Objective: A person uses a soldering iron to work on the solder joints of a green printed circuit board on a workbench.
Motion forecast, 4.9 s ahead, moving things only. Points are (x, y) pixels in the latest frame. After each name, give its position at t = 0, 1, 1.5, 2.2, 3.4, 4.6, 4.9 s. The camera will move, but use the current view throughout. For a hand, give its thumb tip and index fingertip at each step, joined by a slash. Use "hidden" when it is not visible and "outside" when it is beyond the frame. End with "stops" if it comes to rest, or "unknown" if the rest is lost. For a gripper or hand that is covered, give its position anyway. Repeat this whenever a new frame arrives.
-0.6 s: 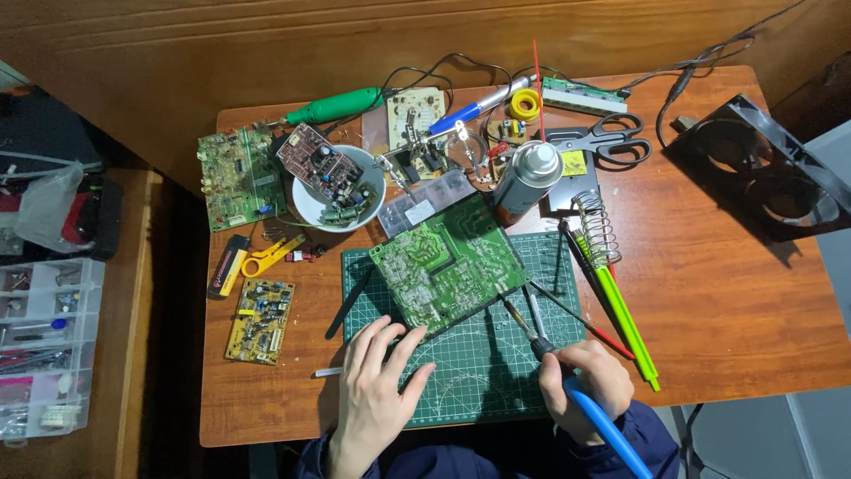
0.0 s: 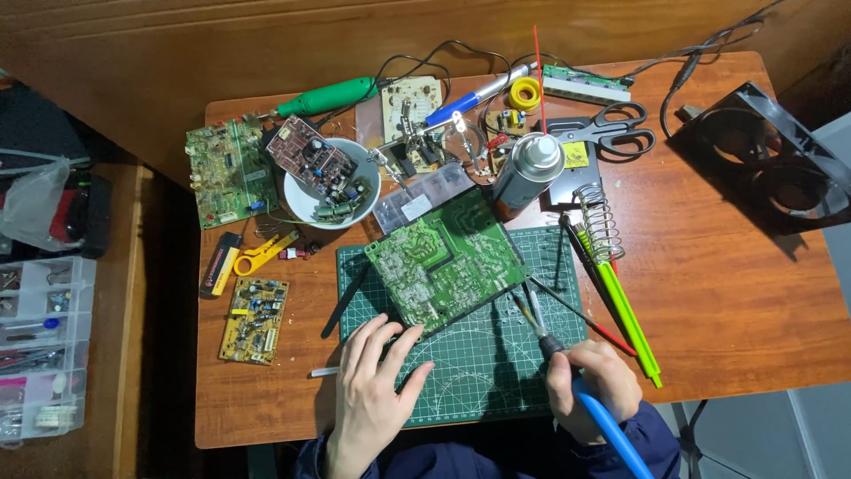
blue-handled soldering iron: (576, 385) (572, 383) (568, 371) (562, 373) (558, 375) (568, 373) (567, 375)
right hand: (559, 354)/(563, 358) (554, 356)/(560, 358) (545, 343)/(554, 348) (534, 346)/(548, 350) (529, 348)/(542, 351) (544, 343)/(552, 350) (544, 345)/(552, 352)

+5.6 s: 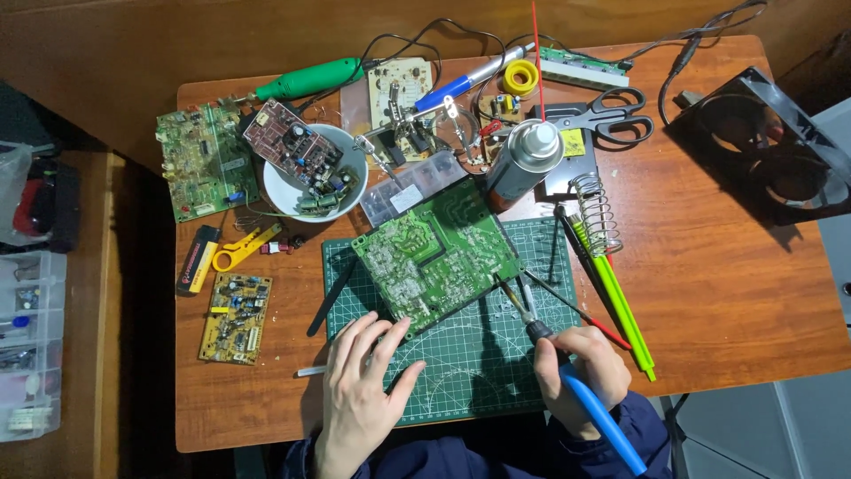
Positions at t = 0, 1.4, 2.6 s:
right hand: (541, 341)/(550, 345) (546, 345)/(553, 349) (524, 336)/(538, 334)

